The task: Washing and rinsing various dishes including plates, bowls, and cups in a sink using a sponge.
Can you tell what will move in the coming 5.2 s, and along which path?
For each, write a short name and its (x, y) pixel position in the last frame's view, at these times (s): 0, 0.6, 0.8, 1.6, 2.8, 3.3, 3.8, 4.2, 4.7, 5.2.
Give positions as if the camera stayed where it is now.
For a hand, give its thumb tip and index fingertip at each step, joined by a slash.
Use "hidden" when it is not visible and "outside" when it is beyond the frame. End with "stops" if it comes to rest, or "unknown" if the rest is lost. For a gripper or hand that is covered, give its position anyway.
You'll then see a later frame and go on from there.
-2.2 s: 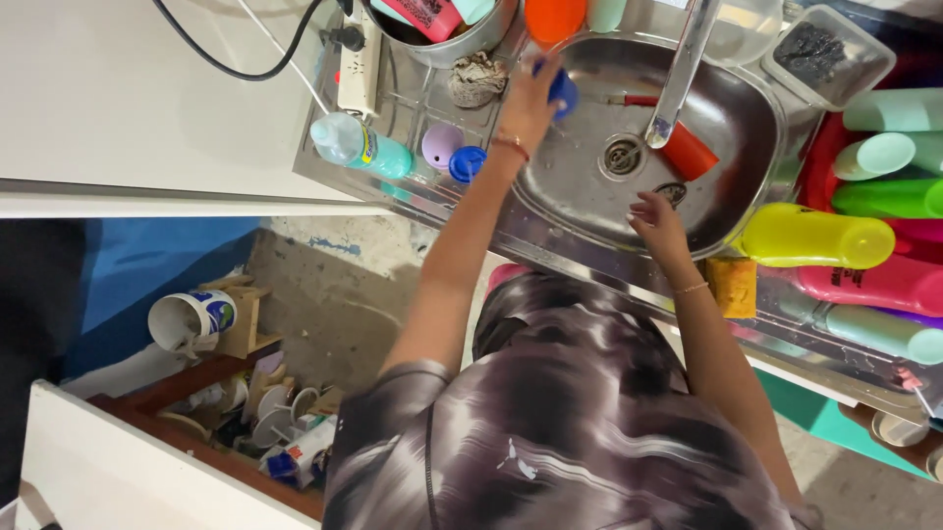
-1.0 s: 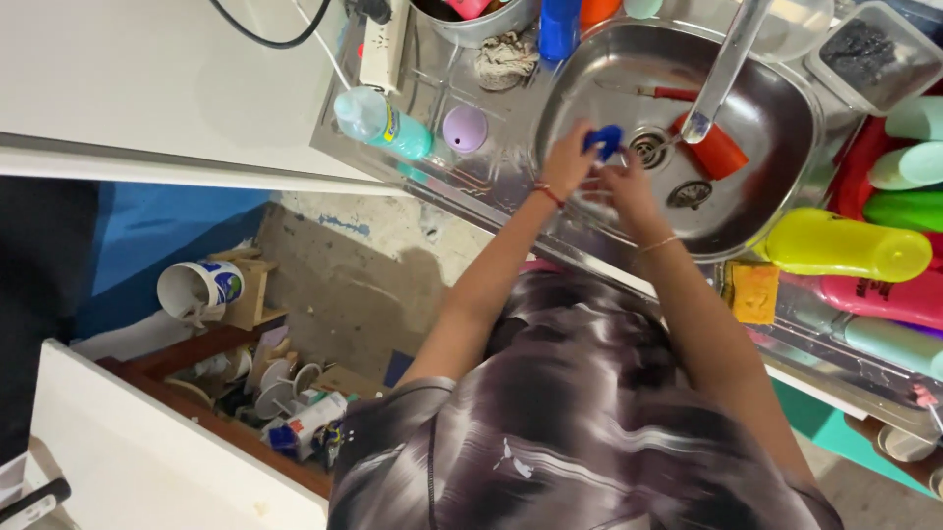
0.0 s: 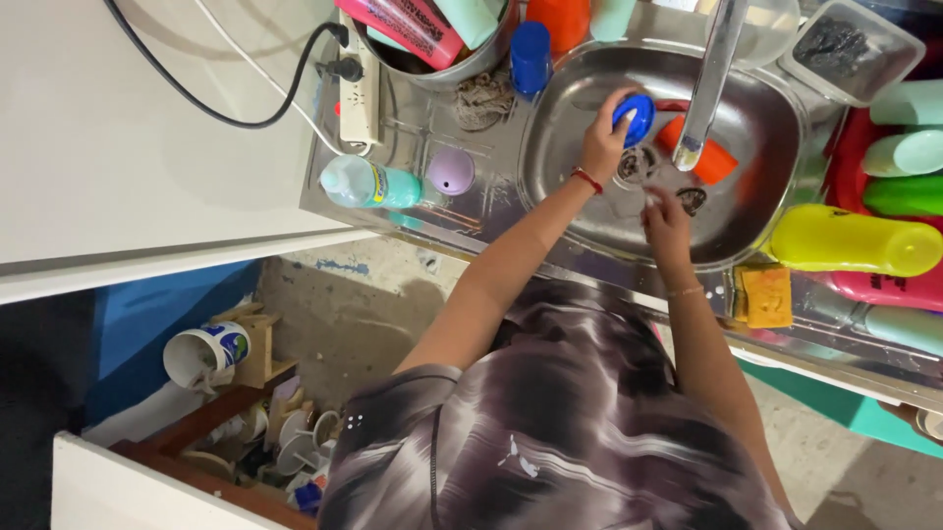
round blue lid: (634, 119) (571, 158) (536, 124) (529, 149) hidden hidden hidden hidden hidden hidden
lilac domed lid: (451, 171) (451, 171) (451, 171) (451, 171) (451, 171) (451, 171) (451, 171) (444, 169) (603, 186) (608, 204)
clear plastic straw: (648, 215) (636, 242) (620, 239) (570, 162) hidden hidden hidden hidden hidden hidden
left hand: (633, 116)/(636, 90) (571, 141)/(564, 129) (530, 109)/(521, 96) (516, 145)/(507, 136) (617, 273)/(624, 246) (619, 299)/(618, 275) (491, 213)/(473, 193) (457, 175)/(445, 150) (614, 183)/(613, 156) (567, 228)/(597, 192)
right hand: (650, 203)/(646, 187) (635, 218)/(634, 212) (611, 208)/(610, 200) (587, 205)/(586, 184) unknown

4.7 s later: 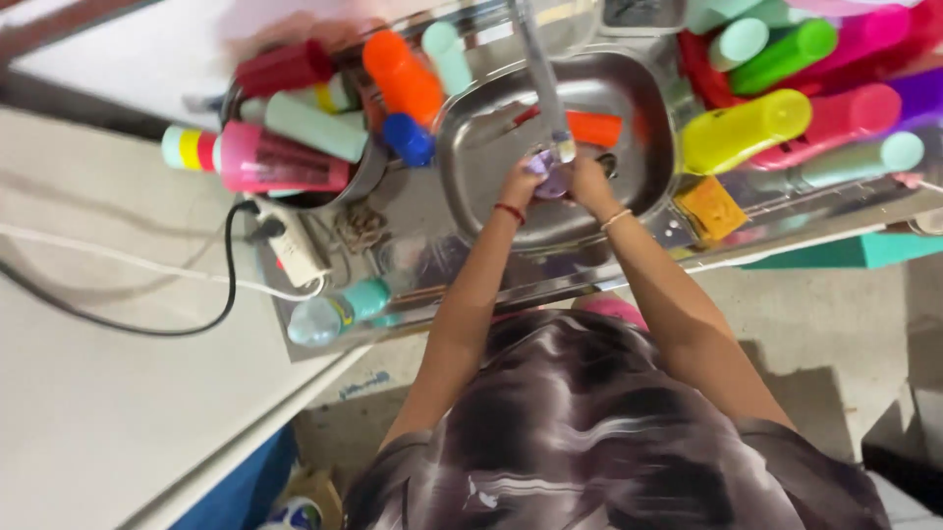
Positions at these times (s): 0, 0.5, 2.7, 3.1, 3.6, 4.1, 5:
small orange-red cup: (592, 130) (592, 130) (592, 130) (568, 126) (556, 175) (544, 166) (536, 182)
yellow-orange sponge: (710, 209) (710, 209) (710, 209) (710, 209) (704, 191) (548, 146) (559, 141)
left hand: (557, 167)/(543, 147) (543, 227)/(548, 182) (521, 210)/(520, 199) (534, 197)/(524, 162) (574, 163)/(556, 138) (540, 147)/(546, 142) (542, 175)/(543, 164)
right hand: (555, 162)/(560, 164) (565, 183)/(566, 172) (594, 162)/(595, 146) (572, 128)/(586, 114) (687, 204)/(706, 187) (543, 159)/(543, 138) (538, 130)/(547, 127)

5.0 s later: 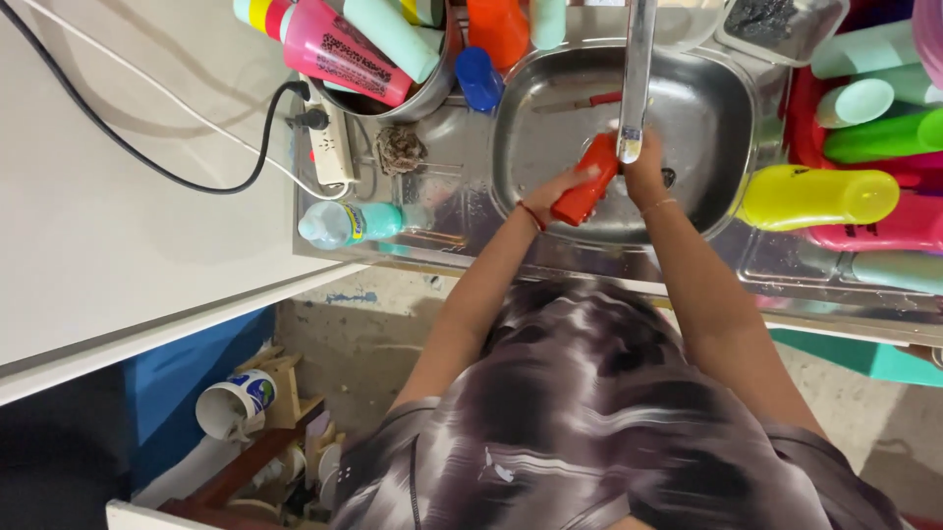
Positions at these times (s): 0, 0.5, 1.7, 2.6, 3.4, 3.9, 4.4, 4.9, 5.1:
blue plastic cup: (477, 79) (477, 79) (477, 79) (477, 79) (498, 79) (649, 229) (835, 300) (828, 281) (828, 281)
small orange-red cup: (586, 180) (600, 159) (602, 180) (731, 228) (856, 247) stops
yellow-orange sponge: (626, 147) (704, 194) hidden (699, 128) stops
straw with pink ornament: outside outside outside outside outside outside outside outside (928, 302)
left hand: (595, 174)/(600, 163) (630, 189)/(611, 144) (593, 196)/(593, 166) (601, 216)/(591, 175) (491, 76)/(481, 29) (626, 249)/(659, 205) (617, 254)/(622, 218) (592, 247)/(599, 222) (581, 246)/(594, 219)
right hand: (610, 128)/(620, 128) (690, 196)/(712, 179) (641, 167)/(652, 182) (690, 233)/(739, 212) (815, 265)/(882, 271) (629, 255)/(665, 202) (809, 294)/(888, 303) (941, 340)/outside outside

